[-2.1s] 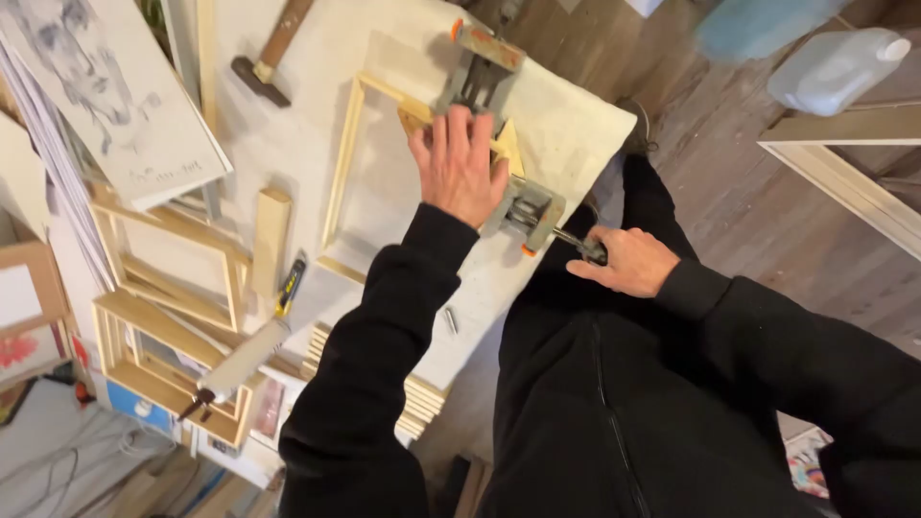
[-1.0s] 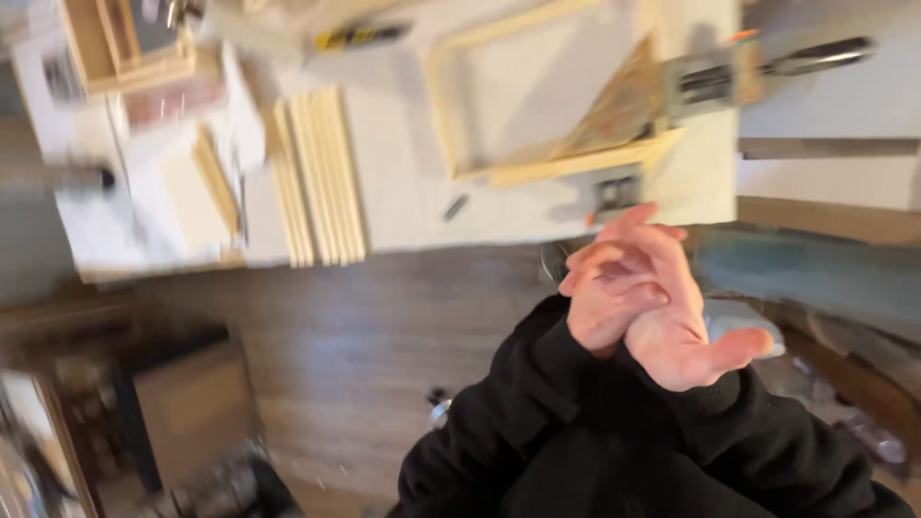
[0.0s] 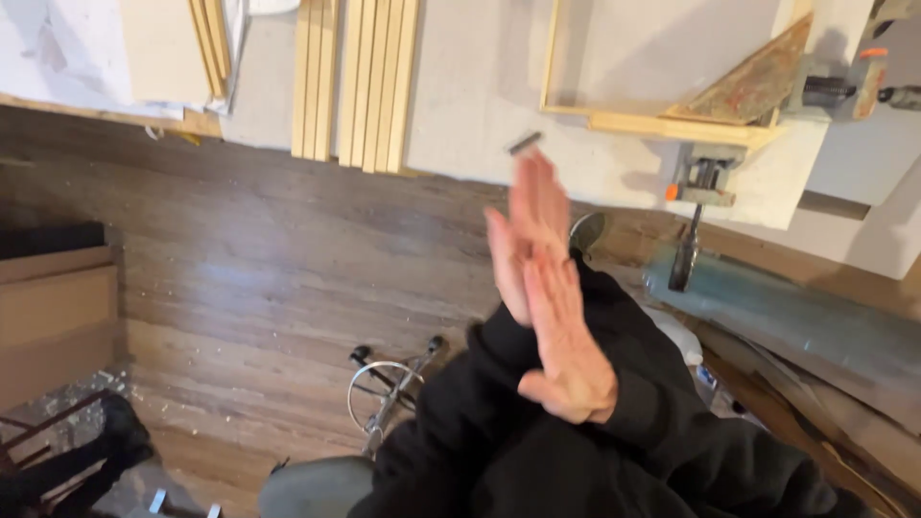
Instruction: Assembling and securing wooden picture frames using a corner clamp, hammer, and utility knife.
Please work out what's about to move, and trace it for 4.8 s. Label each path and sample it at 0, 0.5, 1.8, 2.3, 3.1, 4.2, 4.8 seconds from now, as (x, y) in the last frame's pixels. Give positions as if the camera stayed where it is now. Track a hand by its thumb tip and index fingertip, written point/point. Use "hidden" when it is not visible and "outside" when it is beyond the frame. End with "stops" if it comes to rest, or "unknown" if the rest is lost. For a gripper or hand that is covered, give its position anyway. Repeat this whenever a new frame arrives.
strip of metal staples: (524, 142) (524, 142) (588, 314) (542, 359) (459, 478) (586, 427) (801, 385)
left hand: (489, 218)/(525, 155) (544, 160)/(524, 124) (585, 328)/(590, 327) (526, 385)/(534, 382) (439, 492)/(447, 484) (580, 448)/(583, 443) (799, 399)/(806, 392)
right hand: (522, 380)/(537, 265) (610, 228)/(613, 240) (612, 327)/(604, 316) (557, 353)/(554, 355) (407, 377)/(406, 369) (603, 446)/(593, 431) (821, 388)/(806, 379)

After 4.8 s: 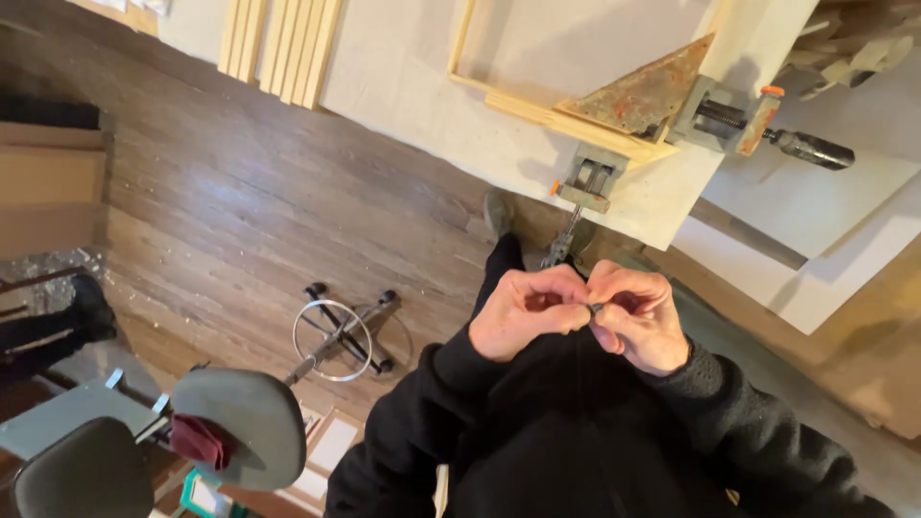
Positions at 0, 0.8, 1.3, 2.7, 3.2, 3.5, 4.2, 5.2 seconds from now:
strip of metal staples: (590, 308) (455, 163) (443, 125) stops
small metal staple piece: hidden (641, 219) (630, 209) (634, 252) (617, 263) (622, 262) (620, 269) (629, 274)
left hand: (580, 317)/(587, 311) (470, 155)/(468, 137) (491, 152)/(489, 131) (539, 250)/(537, 241) (555, 266)/(561, 245) (614, 267)/(621, 251) (613, 264)/(616, 259) (621, 273)/(632, 257)
right hand: (601, 310)/(593, 302) (656, 217)/(643, 228) (645, 204)/(640, 220) (648, 251)/(636, 259) (633, 261)/(624, 271) (633, 263)/(626, 276) (628, 271)/(623, 286) (635, 264)/(638, 288)

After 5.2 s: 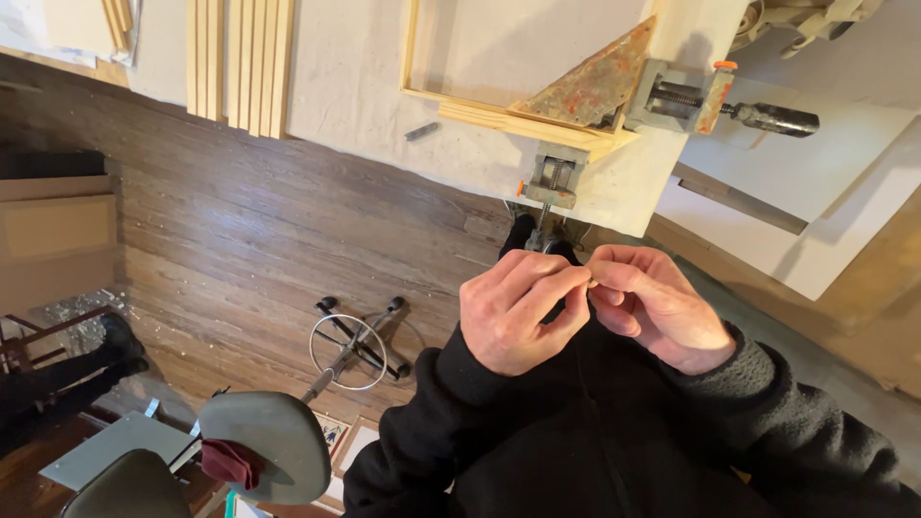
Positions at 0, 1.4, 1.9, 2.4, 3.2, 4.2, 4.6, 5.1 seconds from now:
wooden-handled hammer: hidden hidden hidden hidden (689, 68) (714, 191) (692, 187) (680, 190)
left hand: (579, 283)/(584, 269) (590, 268)/(590, 255) (644, 140)/(648, 123) (642, 131)/(643, 118) (639, 129)/(636, 120) (637, 133)/(640, 122) (631, 135)/(634, 120) (627, 136)/(631, 123)
right hand: (603, 267)/(607, 290) (609, 275)/(612, 263) unknown

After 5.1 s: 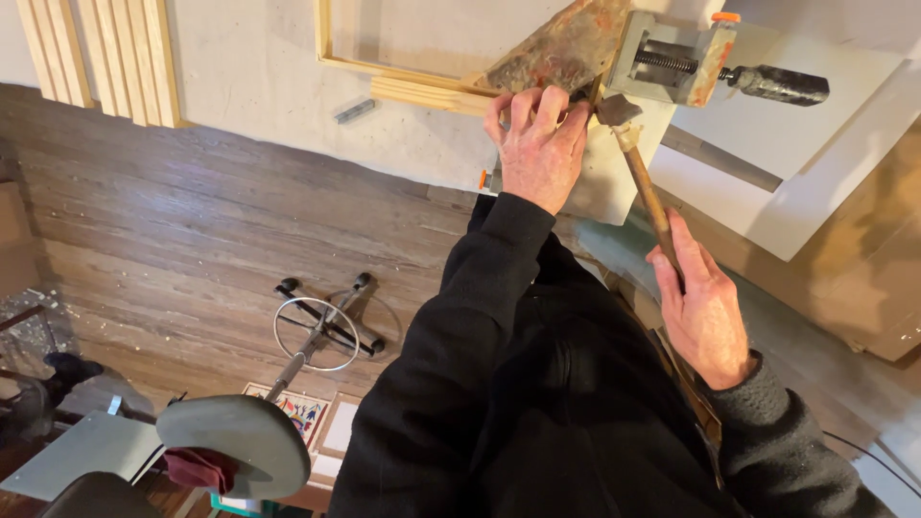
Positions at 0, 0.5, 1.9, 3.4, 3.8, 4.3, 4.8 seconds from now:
wooden-handled hammer: (643, 184) (705, 184) (648, 184) hidden hidden hidden hidden
black clamp screw handle: (783, 85) (783, 85) (783, 85) (783, 85) (744, 110) (781, 92) (779, 107)
left hand: (583, 122)/(586, 108) (579, 122)/(575, 104) (580, 137)/(579, 38) (526, 269)/(497, 249) (525, 243)/(509, 260) (538, 261)/(529, 264) (495, 252)/(516, 260)
right hand: (660, 260)/(677, 212) (692, 283)/(706, 236) (667, 266)/(680, 256) outside (736, 100)/(744, 140) (764, 99)/(777, 100) (793, 93)/(774, 113)

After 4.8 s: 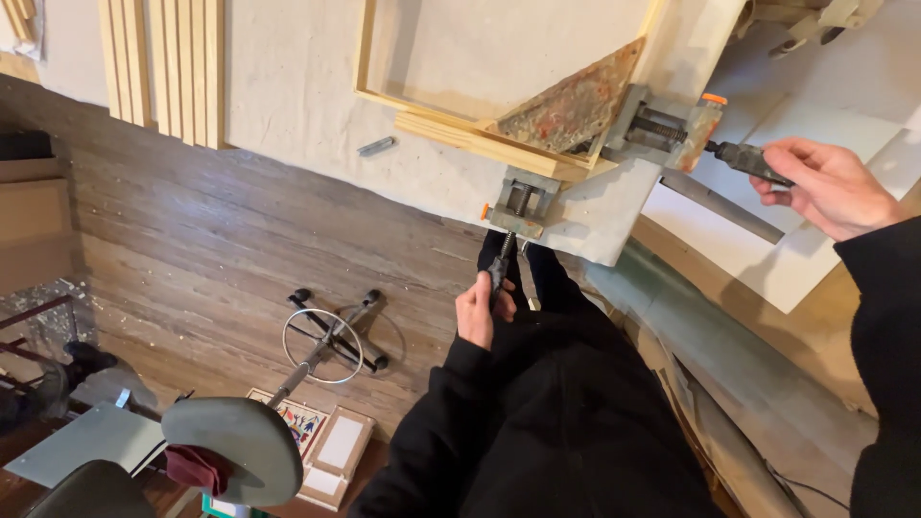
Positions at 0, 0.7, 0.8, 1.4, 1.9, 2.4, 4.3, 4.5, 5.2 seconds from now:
paint-stained triangular plate: (576, 108) (576, 108) (576, 108) (576, 108) (570, 73) (519, 13) (489, 26) stops
rectangular wooden picture frame: (501, 60) (501, 60) (501, 60) (501, 60) (501, 60) (501, 60) hidden outside outside
black clamp screw handle: (757, 163) (766, 156) (766, 155) (783, 151) (777, 107) (770, 53) stops
left hand: (485, 277)/(505, 286) (496, 289)/(494, 286) (484, 284)/(502, 294) (537, 153)/(507, 82) (558, 129)/(543, 34) (503, 70)/outside unknown
right hand: (772, 150)/(756, 167) (784, 143)/(764, 166) (776, 156)/(768, 154) (795, 155)/(813, 137) (689, 69)/(707, 43) outside (353, 67)/(350, 50) (334, 101)/(315, 75) (357, 188)/(359, 165)

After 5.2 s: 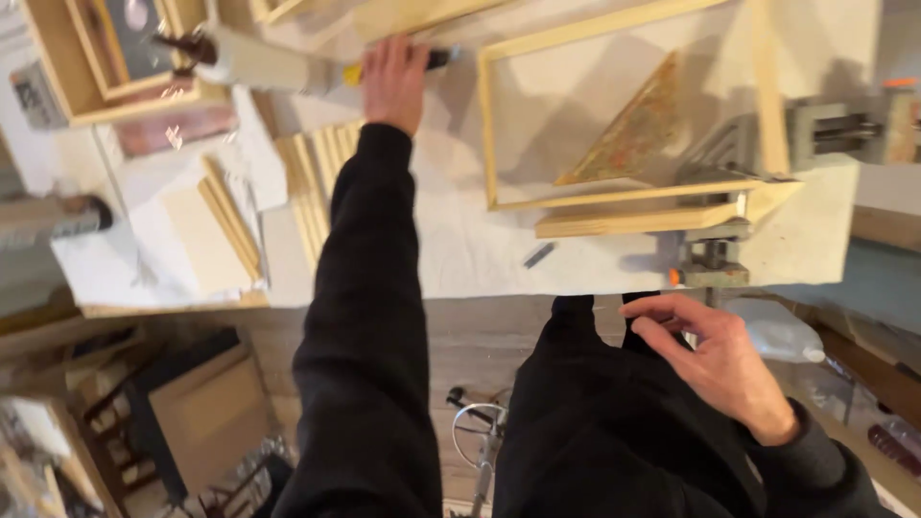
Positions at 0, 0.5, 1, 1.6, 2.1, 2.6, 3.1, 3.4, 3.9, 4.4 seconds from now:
yellow and black utility knife: (410, 63) (739, 331) outside (843, 286) (838, 287) (836, 285) (851, 279) (874, 261) (885, 260) (905, 287)
mitered wooden spacer strip: (636, 222) (636, 222) (636, 222) (636, 221) (639, 226) (642, 225) (643, 226) (652, 221) (654, 216) (659, 217)
left hand: (416, 69)/(422, 46) (733, 302)/(736, 229) (807, 312)/(769, 243) (734, 247)/(757, 215) (731, 254)/(755, 214) (729, 256)/(757, 211) (733, 259)/(760, 216) (737, 249)/(762, 213) stops
right hand: (642, 325)/(632, 304) (755, 315)/(742, 261) (847, 290)/(879, 269) (818, 248)/(821, 222) (817, 241)/(818, 220) (806, 245)/(809, 227) (811, 244)/(815, 227) (819, 234)/(827, 217) (825, 230)/(830, 212) (826, 265)/(834, 247)

